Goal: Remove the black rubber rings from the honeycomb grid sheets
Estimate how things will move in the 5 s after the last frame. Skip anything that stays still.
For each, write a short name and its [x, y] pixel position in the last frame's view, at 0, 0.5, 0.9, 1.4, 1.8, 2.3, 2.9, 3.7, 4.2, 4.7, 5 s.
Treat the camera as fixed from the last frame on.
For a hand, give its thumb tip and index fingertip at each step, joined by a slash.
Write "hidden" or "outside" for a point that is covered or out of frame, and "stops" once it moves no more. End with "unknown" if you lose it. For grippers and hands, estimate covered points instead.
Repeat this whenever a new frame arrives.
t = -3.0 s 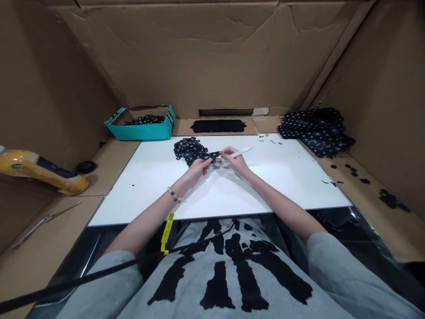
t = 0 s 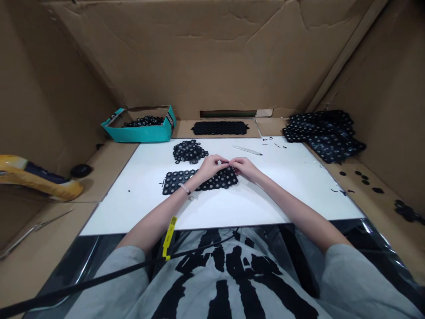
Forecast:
left hand: [228, 165]/[229, 164] [222, 159]/[222, 161] [226, 165]/[226, 166] [229, 167]/[225, 164] [231, 165]/[228, 165] [227, 164]/[229, 164] [222, 161]/[226, 163] [223, 162]/[225, 163] [209, 153]/[210, 152] [222, 164]/[220, 161] [227, 165]/[226, 164]

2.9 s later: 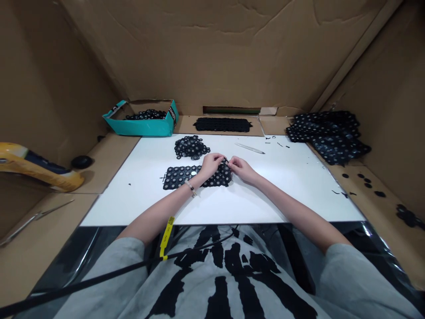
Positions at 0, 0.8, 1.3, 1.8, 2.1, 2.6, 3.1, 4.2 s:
left hand: [224, 158]/[227, 160] [224, 159]/[226, 160] [211, 149]/[212, 149] [223, 161]/[222, 158] [228, 162]/[227, 161] [193, 141]/[195, 141] [226, 168]/[222, 164] [225, 168]/[219, 167]

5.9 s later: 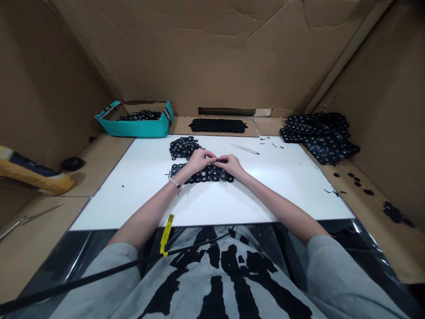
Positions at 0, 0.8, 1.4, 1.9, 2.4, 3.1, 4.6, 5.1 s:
black rubber honeycomb grid sheet: [202, 173] [202, 173] [202, 172] [204, 172] [204, 173] [204, 174] [211, 177] [211, 175]
left hand: [215, 159]/[216, 161] [215, 158]/[215, 159] [193, 138]/[194, 138] [205, 151]/[204, 151] [217, 163]/[215, 162] [189, 142]/[190, 139] [214, 167]/[214, 163] [186, 142]/[186, 141]

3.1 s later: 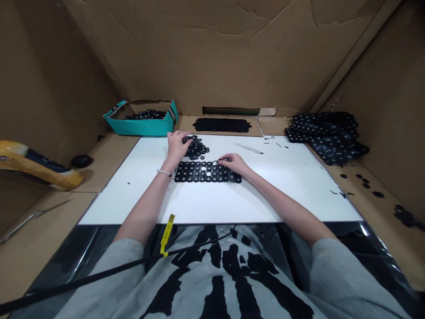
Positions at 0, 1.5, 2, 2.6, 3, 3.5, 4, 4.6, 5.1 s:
black rubber honeycomb grid sheet: [207, 172] [214, 175] [215, 173] [217, 175] [217, 173] [218, 173] [218, 174] [219, 176] [222, 172]
left hand: [193, 140]/[194, 137] [218, 165]/[217, 161] [190, 140]/[190, 139] [215, 160]/[213, 160] [187, 140]/[188, 137] [191, 136]/[187, 121] [194, 134]/[193, 121] [214, 167]/[212, 163] [187, 138]/[191, 138]

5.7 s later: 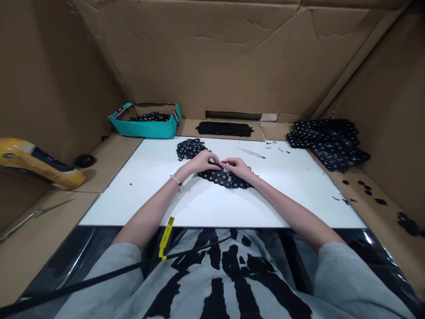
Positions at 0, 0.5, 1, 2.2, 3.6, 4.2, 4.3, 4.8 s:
left hand: [221, 169]/[219, 166] [192, 142]/[194, 140] [165, 153]/[164, 149] [213, 148]/[214, 149] [222, 163]/[221, 163] [190, 143]/[192, 138] [200, 147]/[202, 142] [209, 151]/[209, 153]

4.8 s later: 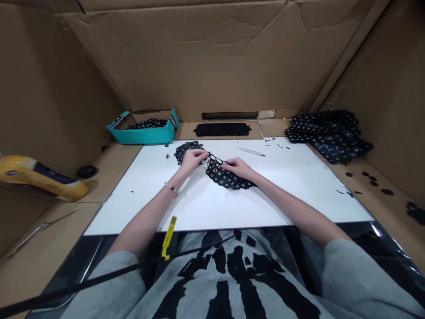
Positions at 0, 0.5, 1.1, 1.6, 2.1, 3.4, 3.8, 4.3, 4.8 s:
left hand: [208, 153]/[208, 155] [171, 144]/[170, 139] [178, 148]/[178, 144] [169, 151]/[170, 146] [175, 149]/[176, 147] [217, 164]/[217, 161] [215, 162]/[214, 163] [184, 146]/[184, 146] [221, 167]/[221, 166]

